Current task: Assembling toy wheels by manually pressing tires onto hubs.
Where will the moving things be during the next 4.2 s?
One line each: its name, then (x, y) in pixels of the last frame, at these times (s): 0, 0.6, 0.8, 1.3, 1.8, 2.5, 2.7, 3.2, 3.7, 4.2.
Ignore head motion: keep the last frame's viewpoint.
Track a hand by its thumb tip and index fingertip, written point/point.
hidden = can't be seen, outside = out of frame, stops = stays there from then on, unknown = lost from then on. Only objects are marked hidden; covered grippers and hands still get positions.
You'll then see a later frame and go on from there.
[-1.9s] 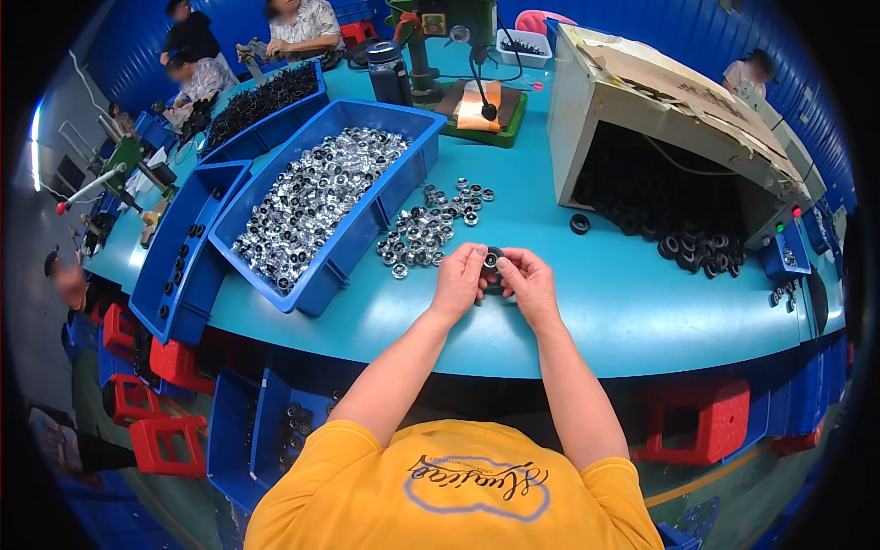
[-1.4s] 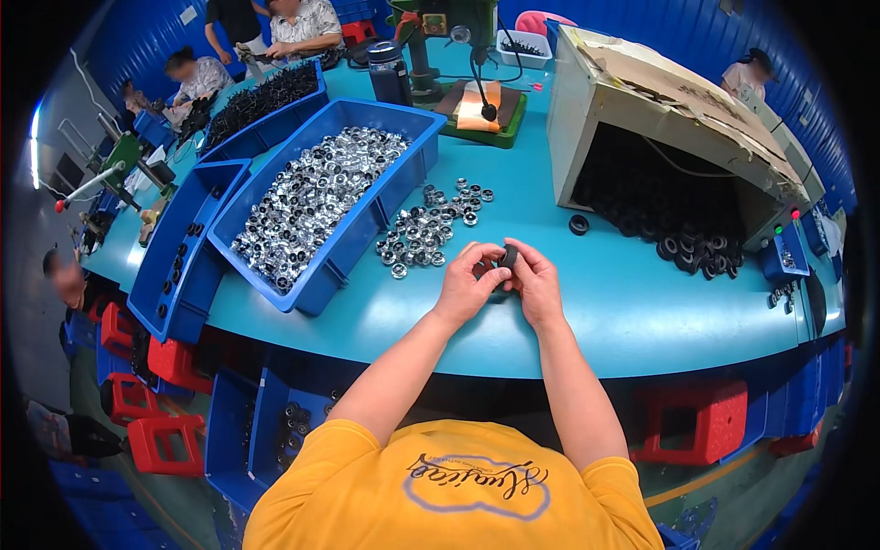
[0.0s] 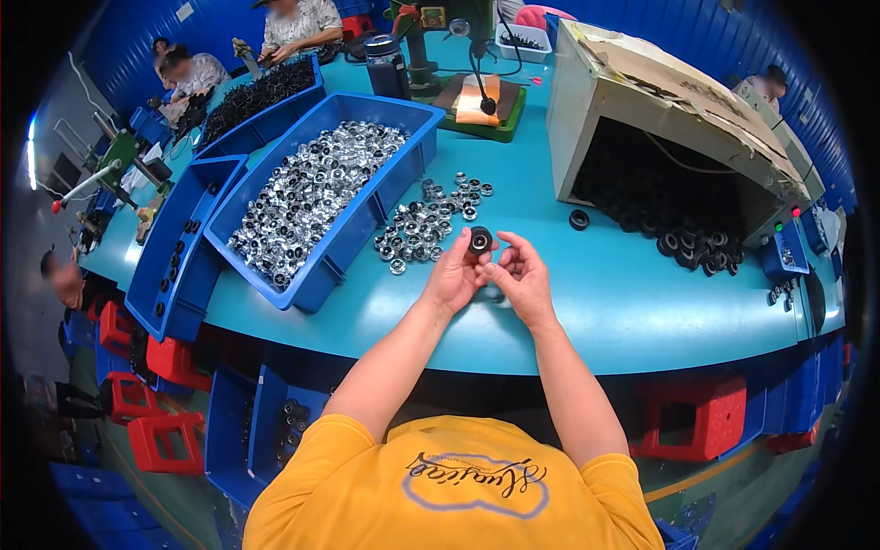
black toy wheel with chrome hub: (478, 241) (340, 321) (301, 378) hidden hidden hidden hidden hidden hidden hidden
black rubber tire: (579, 219) (579, 219) (580, 218) (484, 251) (475, 265) (473, 266) (475, 269) (473, 271) (465, 269) (472, 264)
left hand: (466, 234)/(489, 242) (352, 330)/(338, 310) (311, 390)/(295, 369) (443, 301)/(445, 285) (469, 269)/(471, 273) (463, 273)/(463, 274) (460, 271)/(461, 274) (478, 268)/(481, 273) (471, 268)/(473, 273) (470, 271)/(467, 275)
right hand: (485, 270)/(497, 239) (580, 232)/(586, 219) (578, 229)/(584, 218) (486, 265)/(491, 262) (481, 270)/(480, 273) (470, 268)/(473, 273) (472, 269)/(474, 275) (483, 269)/(488, 278) (480, 276)/(484, 276) (472, 279)/(481, 278)

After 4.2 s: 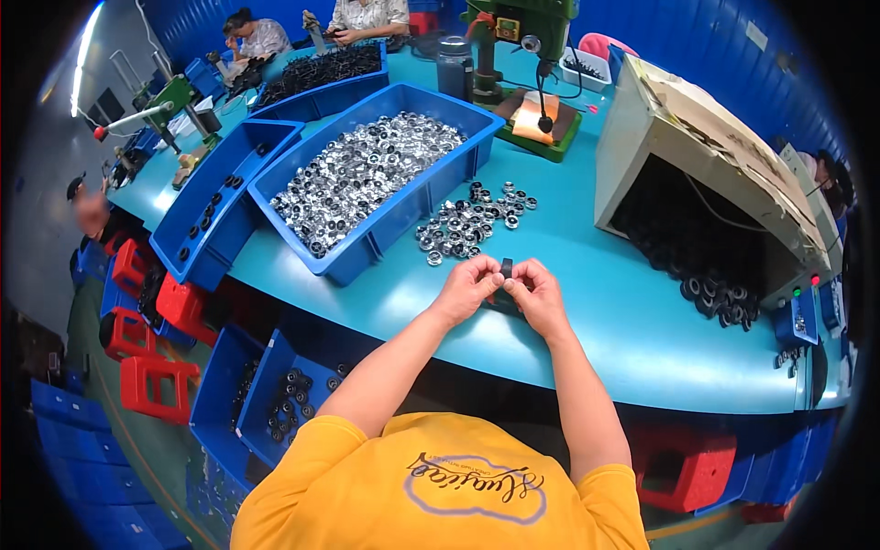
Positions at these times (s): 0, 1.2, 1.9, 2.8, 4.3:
left hand: (503, 276)/(498, 280) (513, 288)/(508, 263) (508, 282)/(507, 268) (500, 278)/(499, 280) (497, 278)/(498, 278)
right hand: (503, 284)/(511, 285) (521, 271)/(509, 280) (522, 267)/(517, 283) (503, 286)/(515, 288) (500, 289)/(509, 290)

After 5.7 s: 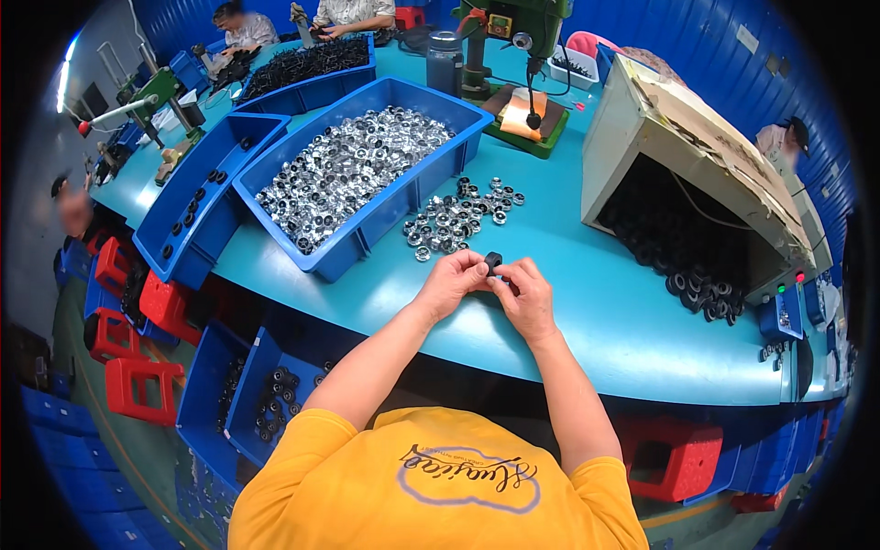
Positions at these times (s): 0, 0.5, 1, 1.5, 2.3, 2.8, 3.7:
chrome wheel hub: (499, 217) (499, 217) (505, 219) (495, 262) (495, 264) (493, 263) hidden
left hand: (483, 264)/(487, 267) (482, 264)/(490, 267) (466, 248)/(474, 255) (478, 257)/(483, 259) (480, 260)/(484, 260) (475, 256)/(484, 258) (480, 259)/(493, 249)
right hand: (492, 282)/(498, 275) (490, 282)/(497, 279) (498, 229)/(510, 217) (495, 272)/(499, 251) (493, 275)/(502, 257) (497, 275)/(502, 258) (486, 282)/(492, 259)

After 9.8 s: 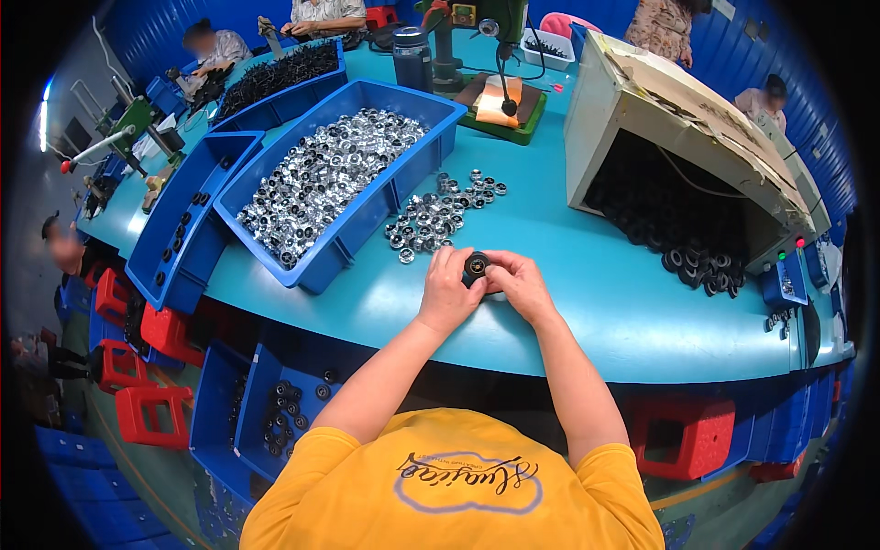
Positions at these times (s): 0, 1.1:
right hand: (488, 271)/(477, 258) (670, 263)/(682, 249)

